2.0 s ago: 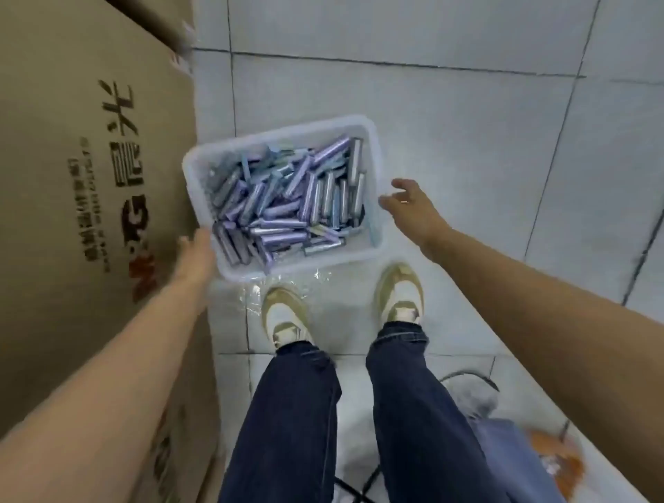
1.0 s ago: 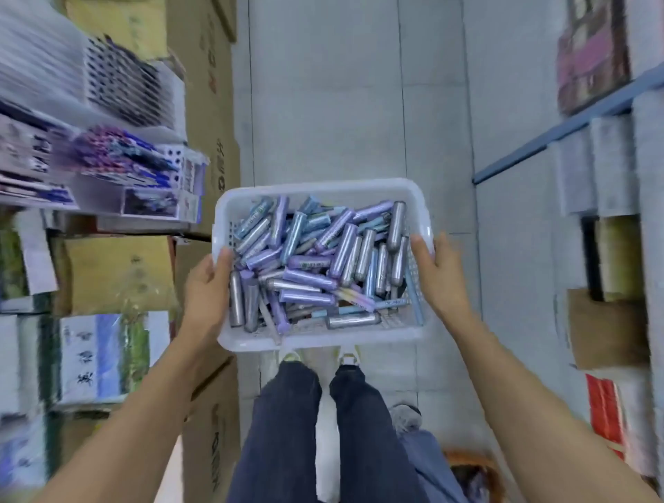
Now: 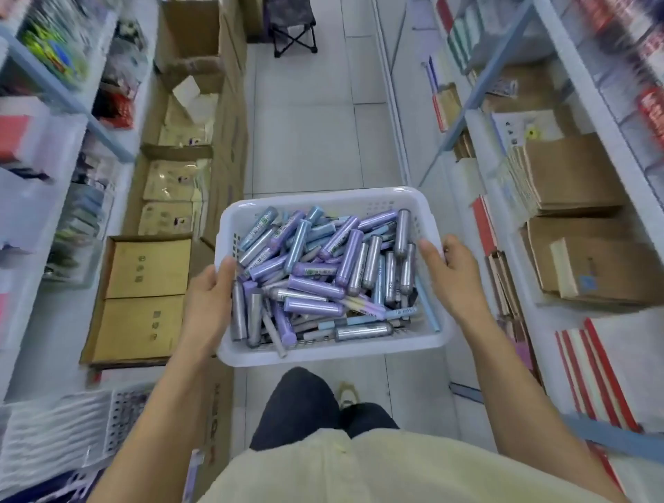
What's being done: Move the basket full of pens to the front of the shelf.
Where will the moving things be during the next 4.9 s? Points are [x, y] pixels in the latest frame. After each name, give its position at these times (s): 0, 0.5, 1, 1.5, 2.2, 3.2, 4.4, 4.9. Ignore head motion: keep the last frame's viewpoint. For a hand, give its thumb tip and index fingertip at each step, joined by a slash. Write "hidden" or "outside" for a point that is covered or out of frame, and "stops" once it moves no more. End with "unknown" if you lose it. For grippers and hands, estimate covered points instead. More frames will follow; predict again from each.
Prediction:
white plastic basket of pens: [332, 275] [323, 62] outside outside outside outside outside [364, 21]
left hand: [230, 255]/[248, 276] [247, 24]/[258, 60] outside outside outside outside outside [367, 12]/[362, 16]
right hand: [421, 239]/[433, 259] [394, 34]/[401, 51] outside outside outside outside [370, 9]/[365, 8] [371, 38]/[366, 37]

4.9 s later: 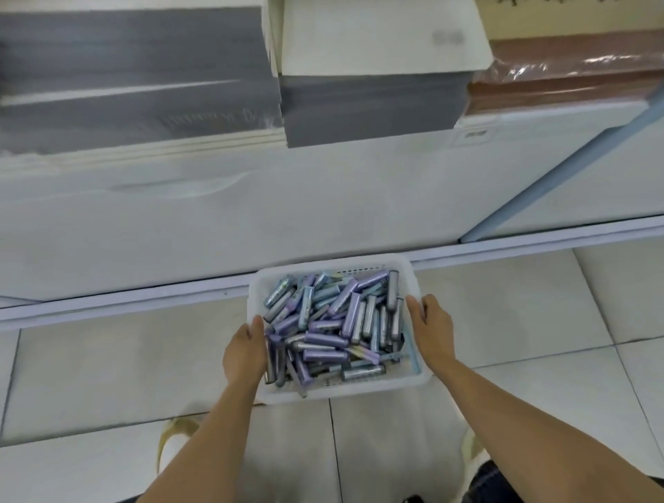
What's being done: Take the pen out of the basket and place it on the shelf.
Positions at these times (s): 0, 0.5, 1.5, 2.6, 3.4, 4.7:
purple pen: hidden hidden [351, 307] [340, 282] hidden hidden
purple pen: hidden hidden [331, 303] [322, 287] hidden hidden
left hand: [254, 317]/[259, 338] [332, 335]/[327, 310] [331, 309]/[338, 326] [346, 293]/[354, 303] unknown
right hand: [412, 298]/[421, 318] [366, 304]/[374, 281] [345, 306]/[346, 309] [367, 268]/[365, 262] unknown

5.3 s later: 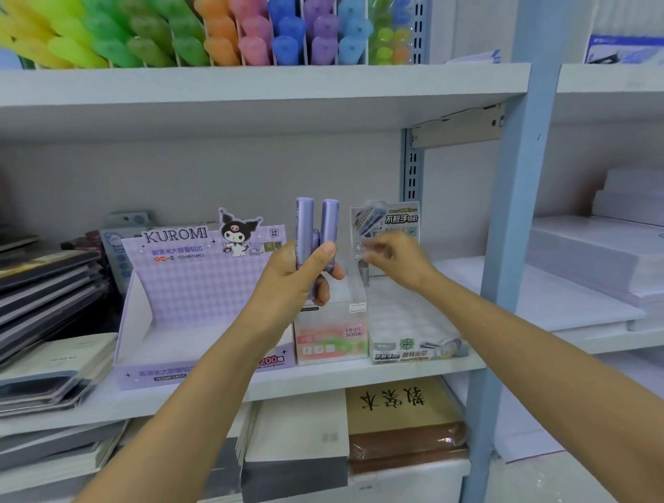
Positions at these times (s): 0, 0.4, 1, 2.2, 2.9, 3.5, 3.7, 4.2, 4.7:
purple pen: [329, 232] [365, 231] [388, 237] [378, 268] [379, 274] stops
purple pen: [304, 231] [317, 229] [317, 233] [319, 239] [344, 248] [391, 260] [384, 273] [380, 275] [381, 279]
purple pen: [314, 264] [332, 264] [326, 269] [320, 271] [308, 254] [325, 265] [328, 265] [332, 267] [362, 268]
left hand: [330, 241]/[336, 252] [345, 237]/[350, 246] [340, 242]/[342, 246] [335, 251]/[345, 251] [341, 239]/[339, 248] [332, 254]/[348, 250] [337, 256]/[348, 249] [344, 263]/[342, 258] [356, 250]/[377, 262]
right hand: [365, 253]/[364, 246] [371, 212]/[368, 206] [388, 231]/[378, 224] [378, 253]/[376, 249] [358, 265]/[366, 257] [393, 247]/[396, 239] [386, 266]/[389, 258] [377, 271]/[381, 266] [369, 244]/[355, 228]

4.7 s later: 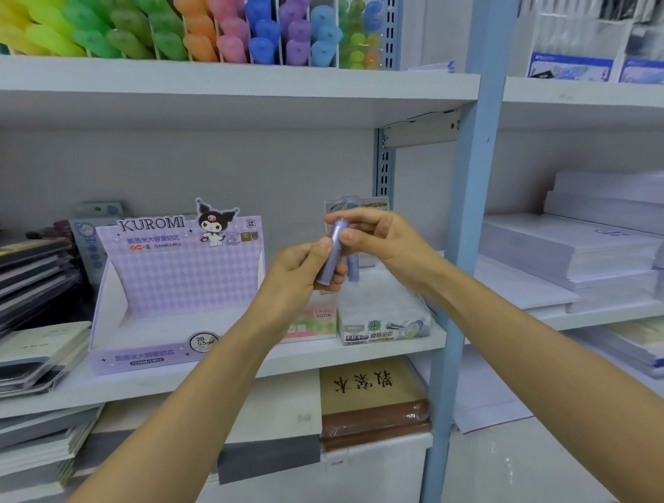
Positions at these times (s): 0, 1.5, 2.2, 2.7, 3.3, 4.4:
purple pen: [332, 253] [358, 284] stops
blue pen: hidden hidden outside outside outside [243, 461]
purple pen: hidden hidden outside outside outside [262, 484]
left hand: [327, 238]/[347, 250] outside outside outside outside [278, 469]/[275, 464]
right hand: [339, 233]/[327, 218] [282, 449]/[285, 455] outside outside outside [293, 443]/[288, 424]

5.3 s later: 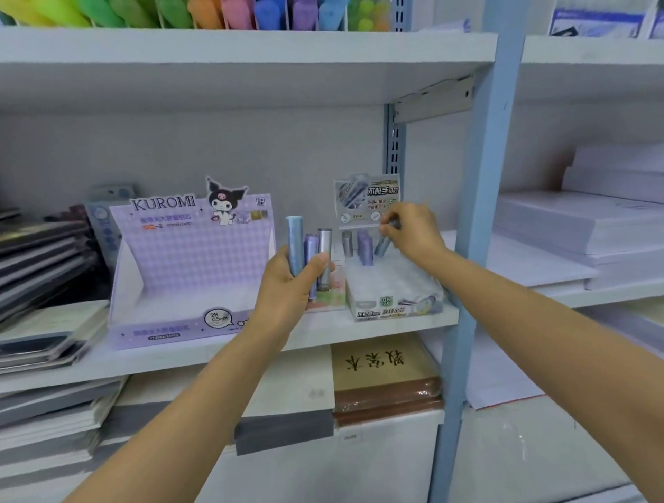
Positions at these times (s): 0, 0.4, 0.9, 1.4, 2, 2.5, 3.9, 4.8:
silver pen: [324, 258] [328, 249] [332, 253] [336, 255] [348, 261] [353, 255] [351, 255] hidden
blue pen: [296, 245] [298, 236] [303, 240] [306, 241] [319, 244] [298, 242] [294, 253] [342, 245]
purple pen: [311, 264] [314, 255] [320, 259] [323, 261] [336, 265] [318, 261] [308, 276] [321, 261]
left hand: [323, 247]/[318, 246] [324, 240]/[320, 239] [331, 244]/[329, 244] [335, 247]/[331, 247] [349, 250]/[346, 248] [331, 246]/[327, 247] [322, 263]/[316, 267] [336, 240]/[338, 241]
right hand: [382, 226]/[384, 225] [378, 233]/[384, 228] [378, 230]/[375, 217] [378, 235]/[380, 228] [368, 207]/[358, 206] [370, 250]/[370, 242] [349, 244]/[347, 238] [353, 258]/[362, 251]

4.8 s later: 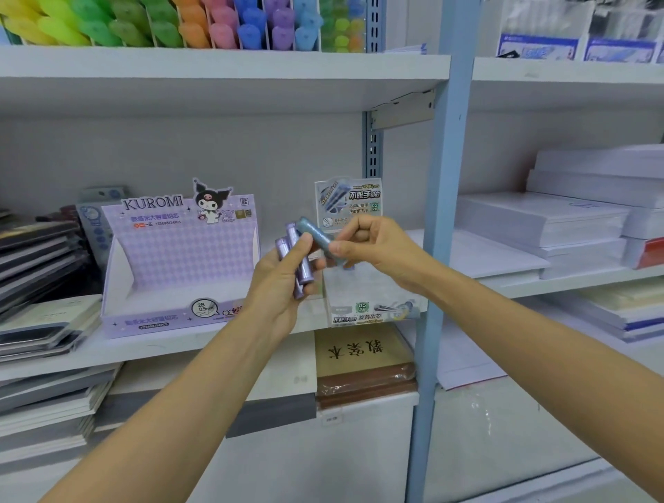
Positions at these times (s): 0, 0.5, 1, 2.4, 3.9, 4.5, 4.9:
blue pen: [320, 240] [351, 243] [363, 245] hidden hidden hidden hidden
purple pen: [300, 253] [322, 253] [320, 263] [355, 256] [348, 257] stops
purple pen: [288, 267] [305, 258] [305, 275] [302, 276] [363, 257] [353, 261] [343, 284]
left hand: [313, 234]/[316, 236] [334, 235]/[335, 239] [328, 262]/[330, 254] [313, 268]/[322, 261] [348, 315]/[353, 294] [344, 305]/[352, 287] [269, 404]/[276, 386]
right hand: [329, 251]/[338, 244] [354, 219]/[345, 209] [366, 232]/[362, 222] [355, 243]/[350, 235] [364, 244]/[359, 232] [353, 260]/[349, 249] [277, 377]/[275, 383]

